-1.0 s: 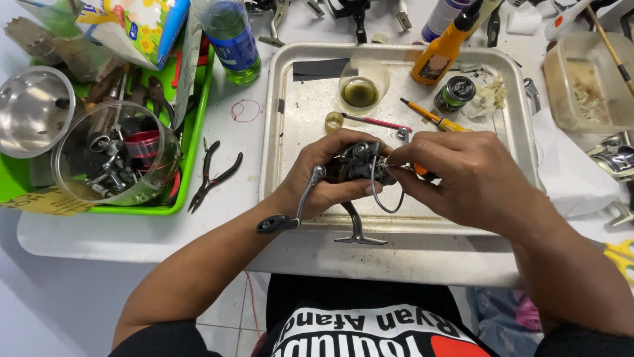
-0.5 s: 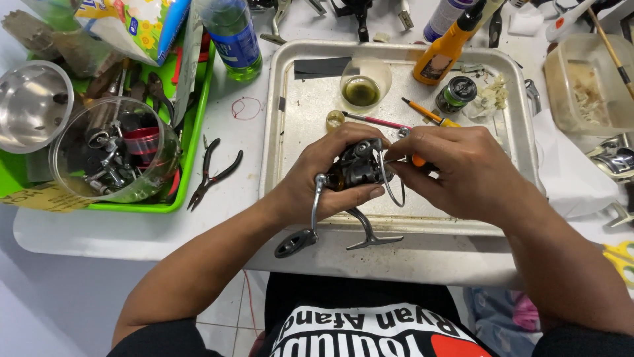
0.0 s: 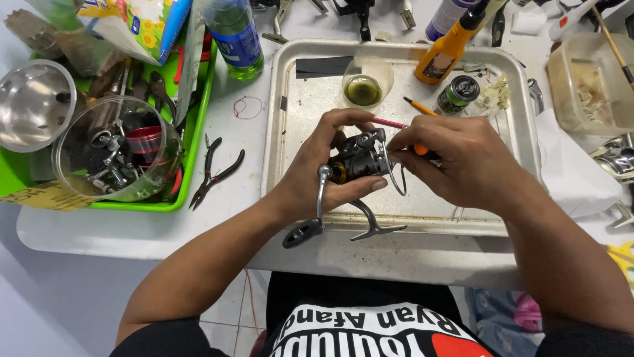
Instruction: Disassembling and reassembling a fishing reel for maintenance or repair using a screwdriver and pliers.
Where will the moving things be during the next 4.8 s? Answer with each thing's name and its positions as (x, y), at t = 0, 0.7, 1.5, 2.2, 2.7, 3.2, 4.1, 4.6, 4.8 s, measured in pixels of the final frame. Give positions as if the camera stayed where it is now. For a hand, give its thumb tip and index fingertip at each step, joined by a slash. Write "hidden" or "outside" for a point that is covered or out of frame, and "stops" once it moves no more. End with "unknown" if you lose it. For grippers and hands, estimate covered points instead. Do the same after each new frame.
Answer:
black spinning fishing reel: (358, 160) (425, 132) (436, 128) (430, 129) (422, 132) (417, 132) (398, 141) (382, 154) (375, 164)
short orange and black screwdriver: (423, 150) (492, 142) (485, 135) (486, 134) (474, 138) (469, 133) (465, 154) (450, 150) (441, 154)
left hand: (383, 184)/(370, 120) (288, 164)/(277, 117) (161, 63)/(117, 9) (119, 94)/(48, 49) unknown
right hand: (392, 157)/(395, 150) (460, 126)/(461, 131) (473, 118)/(470, 128) (461, 122)/(465, 122) (458, 123)/(456, 130) (454, 122)/(450, 126) (426, 141)/(431, 139) (408, 151)/(416, 144) (402, 162)/(408, 151)

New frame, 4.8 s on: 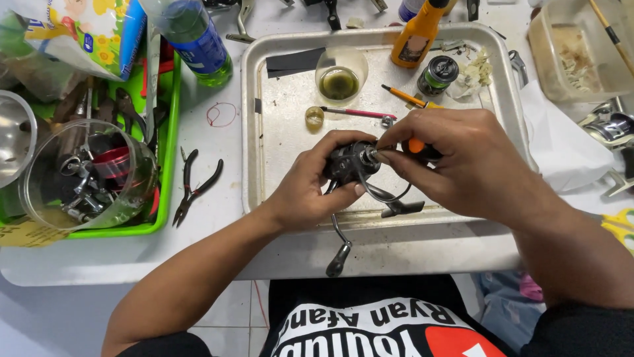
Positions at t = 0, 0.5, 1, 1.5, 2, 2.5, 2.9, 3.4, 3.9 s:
black spinning fishing reel: (354, 165) (355, 179) (357, 190) (354, 195) (354, 181) (353, 182) (353, 181) (341, 163) (213, 86)
short orange and black screwdriver: (420, 148) (418, 171) (437, 188) (445, 182) (432, 173) (415, 184) (421, 181) (454, 142) hidden
left hand: (361, 187)/(370, 141) (360, 199)/(380, 157) (359, 213)/(381, 166) (359, 217)/(382, 178) (364, 201)/(379, 163) (368, 202)/(380, 167) (365, 199)/(378, 163) (350, 186)/(361, 144) (234, 108)/(218, 56)
right hand: (381, 160)/(385, 148) (381, 179)/(387, 167) (389, 203)/(388, 174) (395, 192)/(395, 171) (394, 184)/(386, 164) (383, 183)/(381, 181) (384, 185)/(382, 173) (423, 138)/(408, 132) (379, 134)/(359, 123)

